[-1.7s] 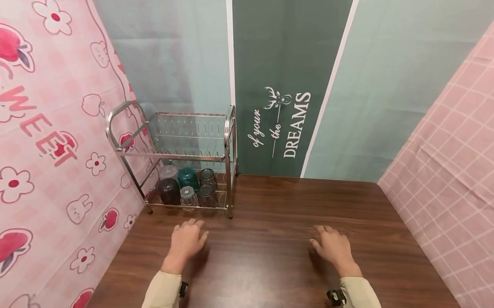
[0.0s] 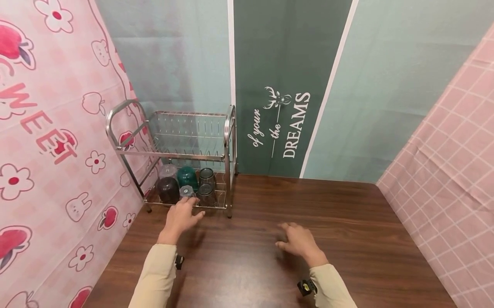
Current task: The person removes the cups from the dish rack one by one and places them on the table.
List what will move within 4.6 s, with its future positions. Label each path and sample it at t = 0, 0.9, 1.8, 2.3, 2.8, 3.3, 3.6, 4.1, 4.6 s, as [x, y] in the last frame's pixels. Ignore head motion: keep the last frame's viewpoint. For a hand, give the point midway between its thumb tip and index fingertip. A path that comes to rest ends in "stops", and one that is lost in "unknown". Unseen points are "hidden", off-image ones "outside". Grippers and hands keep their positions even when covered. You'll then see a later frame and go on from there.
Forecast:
left hand: [204, 208] [208, 198] [213, 190] [214, 190] [214, 191] [212, 187] [211, 187] [211, 192] [211, 200]
right hand: [283, 237] [270, 231] [256, 224] [248, 224] [246, 225] [247, 223] [246, 225] [244, 223] [245, 220]

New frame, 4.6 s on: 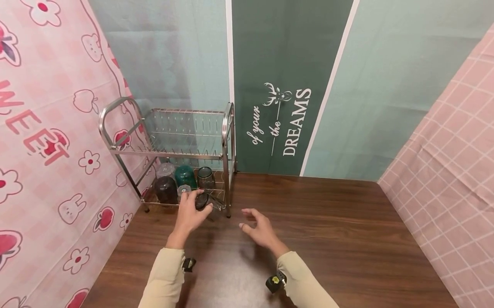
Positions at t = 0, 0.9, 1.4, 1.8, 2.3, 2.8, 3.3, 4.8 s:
smoky gray glass cup: [207, 202] [219, 216] [228, 215] [233, 218] [237, 218] [239, 217] [245, 214] [251, 200]
left hand: [210, 200] [218, 217] [223, 220] [228, 221] [229, 220] [229, 218] [225, 210] [218, 188]
right hand: [245, 221] [254, 217] [250, 216] [248, 214] [249, 215] [252, 214] [254, 210] [253, 196]

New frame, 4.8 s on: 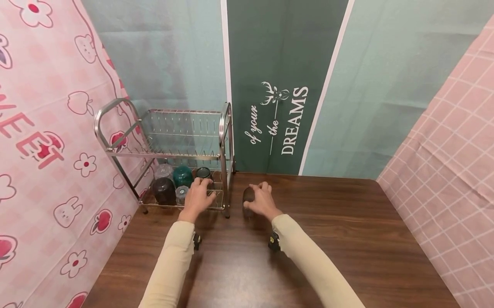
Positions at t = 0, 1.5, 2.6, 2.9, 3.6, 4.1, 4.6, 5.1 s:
smoky gray glass cup: [204, 176] [204, 177] [205, 174] [205, 178] [206, 187] [206, 196] [205, 202] [216, 214]
left hand: [216, 188] [212, 174] [213, 170] [213, 175] [213, 187] [211, 193] [207, 200] [215, 209]
right hand: [251, 195] [250, 194] [248, 189] [248, 193] [249, 207] [250, 214] [249, 219] [249, 219]

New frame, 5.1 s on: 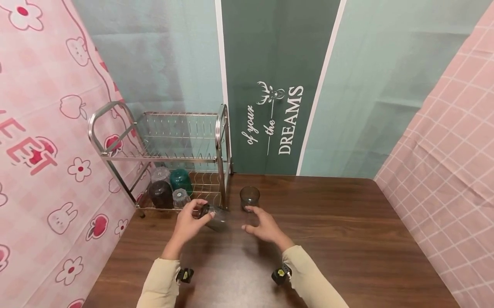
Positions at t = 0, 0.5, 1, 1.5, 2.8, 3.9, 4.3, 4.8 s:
smoky gray glass cup: [214, 216] [223, 219] [230, 219] [234, 220] [254, 215] [266, 212] [270, 209] [272, 205]
left hand: [213, 211] [217, 215] [224, 218] [227, 219] [211, 208] [194, 200] stops
right hand: [248, 219] [247, 220] [247, 217] [248, 219] [263, 213] [270, 208] [272, 204] [273, 200]

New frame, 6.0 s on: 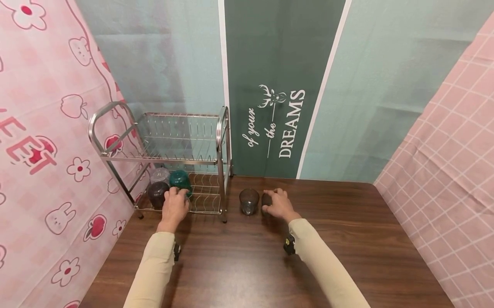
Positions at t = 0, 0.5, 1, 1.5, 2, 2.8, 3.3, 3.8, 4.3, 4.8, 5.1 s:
small clear glass cup: [182, 198] [183, 197] [186, 198] [187, 200] [191, 204] [199, 215] [207, 217] [220, 222] [228, 223] [235, 223] [236, 223]
left hand: [189, 197] [190, 197] [190, 195] [191, 196] [194, 203] [202, 214] [213, 217] [221, 221] [224, 221] [230, 222] [231, 222]
right hand: [269, 200] [269, 199] [267, 199] [270, 206] [272, 212] [269, 220] [261, 222] [255, 221] [251, 222] stops

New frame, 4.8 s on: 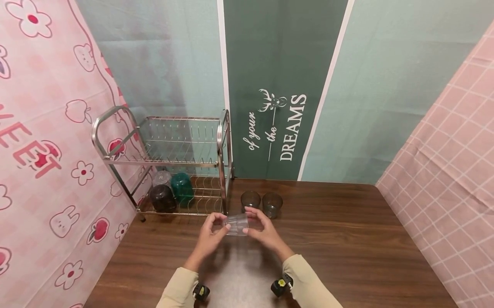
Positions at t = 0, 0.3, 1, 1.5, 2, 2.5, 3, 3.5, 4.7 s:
small clear glass cup: [236, 225] [237, 225] [240, 225] [252, 222] [262, 222] [272, 218] [283, 216] [289, 213] [289, 205]
left hand: [231, 225] [232, 225] [227, 220] [217, 214] [205, 210] [195, 207] [183, 203] [174, 201] [167, 193]
right hand: [249, 222] [249, 223] [252, 224] [263, 220] [271, 219] [280, 215] [288, 213] [293, 211] [292, 204]

